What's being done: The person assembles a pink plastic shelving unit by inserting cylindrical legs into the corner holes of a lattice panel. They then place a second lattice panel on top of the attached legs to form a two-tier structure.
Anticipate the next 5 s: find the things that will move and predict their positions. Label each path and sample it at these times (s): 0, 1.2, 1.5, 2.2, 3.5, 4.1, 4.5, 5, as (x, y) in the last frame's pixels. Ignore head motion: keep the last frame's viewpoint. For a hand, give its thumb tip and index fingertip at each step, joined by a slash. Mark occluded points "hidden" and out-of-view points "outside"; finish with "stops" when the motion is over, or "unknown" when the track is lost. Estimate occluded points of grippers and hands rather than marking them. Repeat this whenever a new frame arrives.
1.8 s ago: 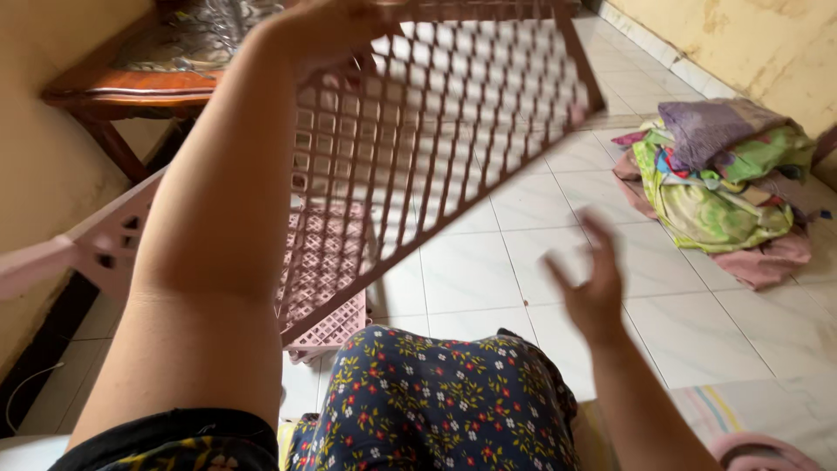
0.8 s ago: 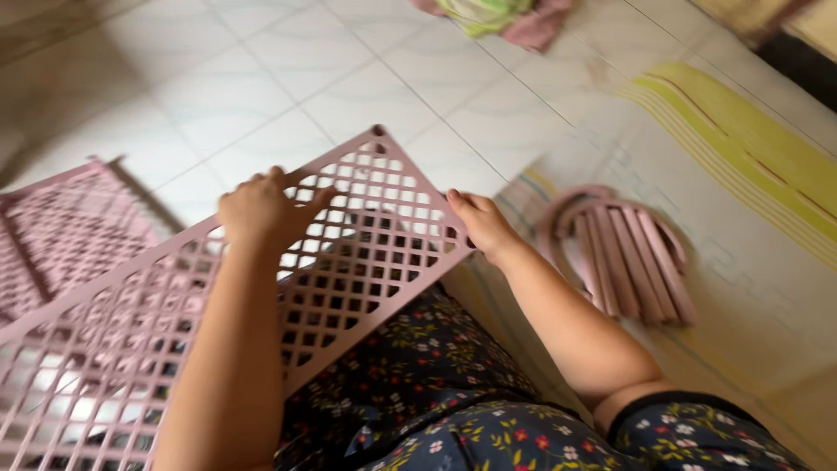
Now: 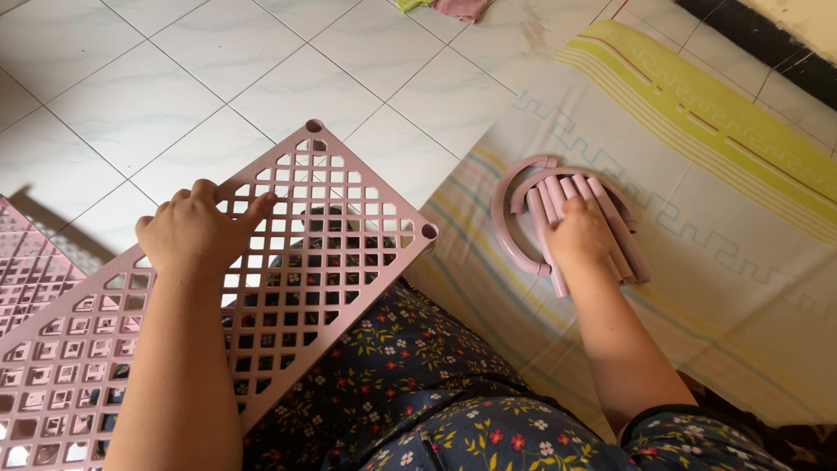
pink lattice shelf panel: (229, 321) (189, 352) (180, 367) (170, 377) (171, 381) (172, 384) (167, 391) (165, 393)
pink plastic tube leg: (578, 225) (535, 187) (468, 215) (497, 187) (423, 182) (423, 193) stops
left hand: (272, 198)/(223, 201) (277, 203)/(219, 213) (258, 203)/(195, 212) (260, 204)/(203, 205) (282, 226)/(205, 214) (283, 232)/(207, 218) (281, 229)/(204, 214) (286, 231)/(211, 218)
right hand: (553, 222)/(568, 207) (545, 216)/(532, 183) (515, 252)/(475, 230) (521, 197)/(503, 156) (384, 179)/(376, 176) (408, 193)/(398, 196) (396, 155)/(385, 145) (411, 192)/(386, 194)

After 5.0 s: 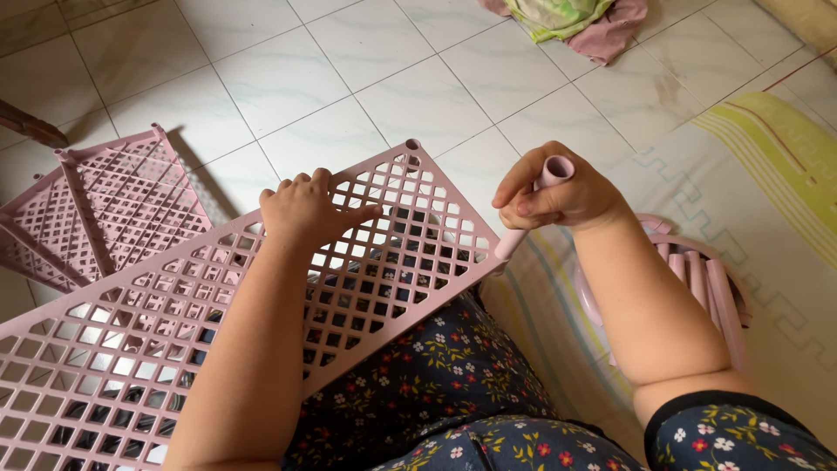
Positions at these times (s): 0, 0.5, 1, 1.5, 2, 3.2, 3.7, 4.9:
right hand: (524, 210)/(502, 206) (523, 167)/(516, 162) (514, 207)/(492, 199) (515, 186)/(503, 178) (524, 204)/(485, 179) (526, 209)/(480, 196) (515, 187)/(504, 186) (517, 182)/(507, 179)

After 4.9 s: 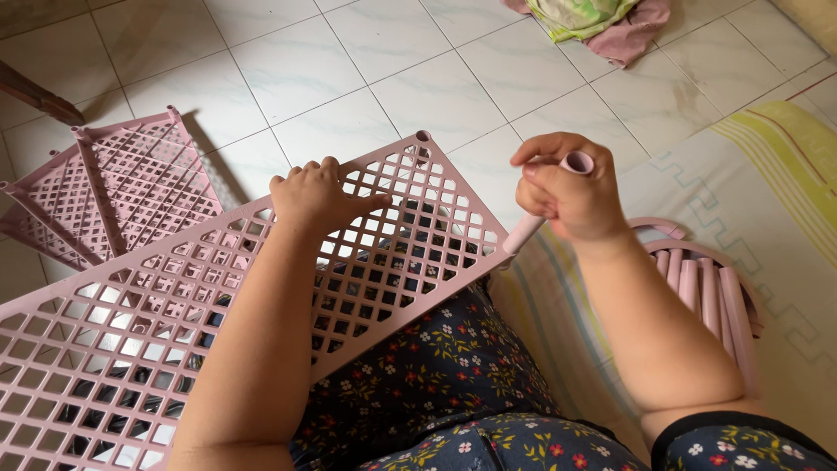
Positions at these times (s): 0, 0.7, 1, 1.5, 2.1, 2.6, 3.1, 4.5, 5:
pink lattice shelf panel: (251, 307) (248, 312) (253, 307) (249, 316) (251, 309) (250, 316) (254, 313) (312, 273) (319, 270)
pink plastic tube leg: (543, 205) (541, 203) (544, 204) (555, 205) (548, 212) (556, 207) (547, 210) (527, 191) (531, 201)
right hand: (529, 169)/(520, 166) (544, 194)/(527, 195) (538, 186)/(529, 185) (548, 195)/(507, 170) (547, 196)/(542, 197) (549, 192)/(521, 156) (550, 210)/(541, 210) (585, 250)/(593, 232) (652, 333)/(675, 332)

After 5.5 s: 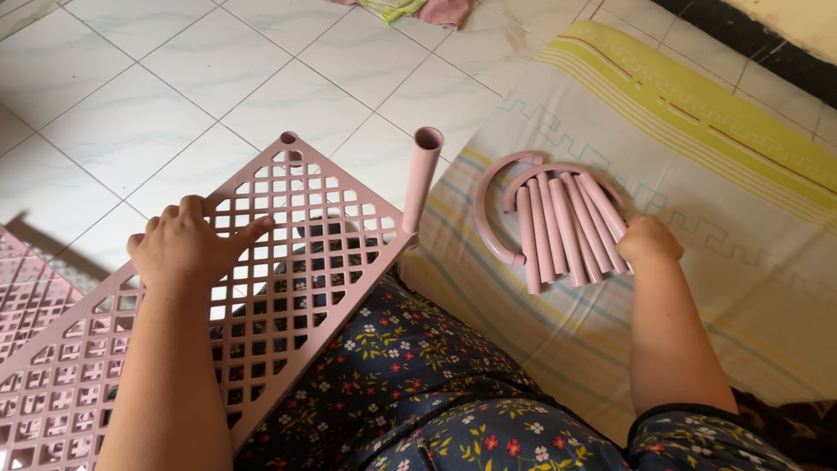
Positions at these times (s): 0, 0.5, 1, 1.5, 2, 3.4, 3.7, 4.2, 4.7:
pink lattice shelf panel: (225, 327) (186, 398) (170, 403) (179, 398) (193, 401) stops
pink plastic tube leg: (420, 183) (483, 238) (484, 237) (486, 238) (504, 252) stops
pink plastic tube leg: (612, 220) (579, 87) (327, 100) (309, 112) (295, 109) (310, 114) (318, 119) stops
left hand: (278, 227)/(205, 214) (318, 249)/(245, 228) (317, 252)/(247, 233) (321, 257)/(254, 242) (358, 235)/(294, 215) (361, 237)/(296, 226) stops
right hand: (623, 249)/(629, 232) (646, 54)/(650, 61) (344, 43)/(353, 53) (296, 76)/(311, 90) (315, 104)/(319, 92) (313, 111)/(296, 113) (317, 107)/(315, 107) (297, 87)/(284, 78) (322, 110)/(308, 109)

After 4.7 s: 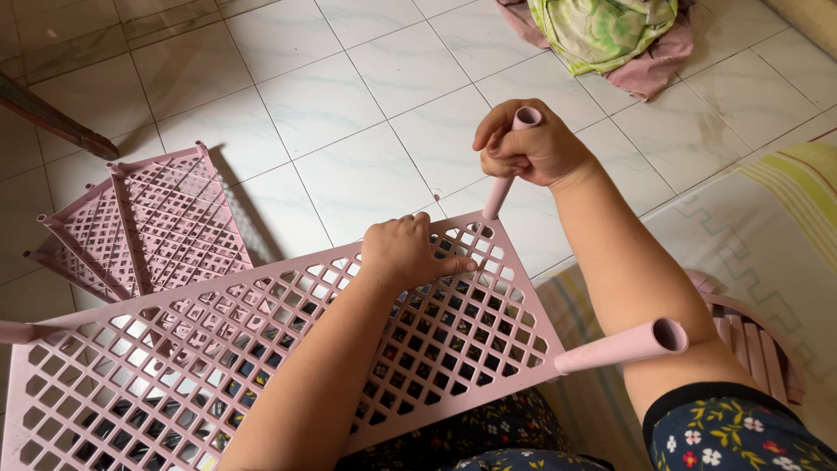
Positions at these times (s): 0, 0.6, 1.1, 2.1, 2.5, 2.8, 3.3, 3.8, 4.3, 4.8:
right hand: (495, 152)/(485, 148) (494, 119)/(490, 116) (495, 152)/(476, 152) (497, 162)/(468, 156) (494, 153)/(484, 154) (501, 132)/(494, 130) (509, 165)/(481, 151) (500, 136)/(496, 133) (508, 148)/(473, 126) (500, 146)/(491, 147)

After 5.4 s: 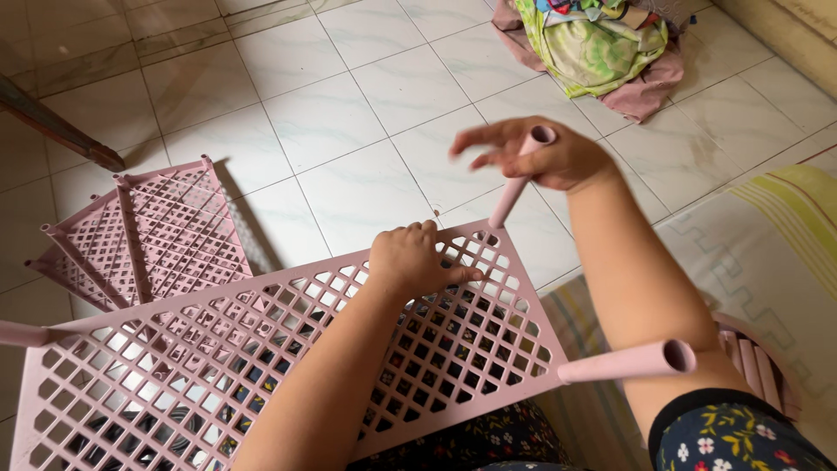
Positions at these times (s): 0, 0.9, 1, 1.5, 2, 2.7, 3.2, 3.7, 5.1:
pink lattice shelf panel: (292, 369) (289, 368) (288, 368) (293, 369) (291, 369) (292, 373) (289, 371) (282, 370) (320, 355)
pink plastic tube leg: (626, 362) (621, 356) (619, 352) (623, 365) (621, 360) (625, 364) (623, 359) (619, 349) (642, 350)
pink plastic tube leg: (518, 179) (512, 181) (511, 181) (513, 180) (513, 182) (514, 183) (513, 183) (510, 183) (537, 179)
left hand: (483, 285)/(423, 245) (482, 284)/(421, 247) (481, 284)/(420, 248) (482, 285)/(421, 245) (483, 284)/(422, 247) (485, 286)/(424, 246) (483, 285)/(422, 245) (482, 284)/(421, 251) (471, 255)/(449, 227)
right hand: (508, 175)/(468, 146) (504, 119)/(505, 162) (502, 110)/(507, 151) (510, 177)/(465, 164) (501, 167)/(497, 168) (507, 181)/(475, 166) (502, 170)/(498, 170) (498, 154)/(495, 156) (659, 338)/(628, 343)

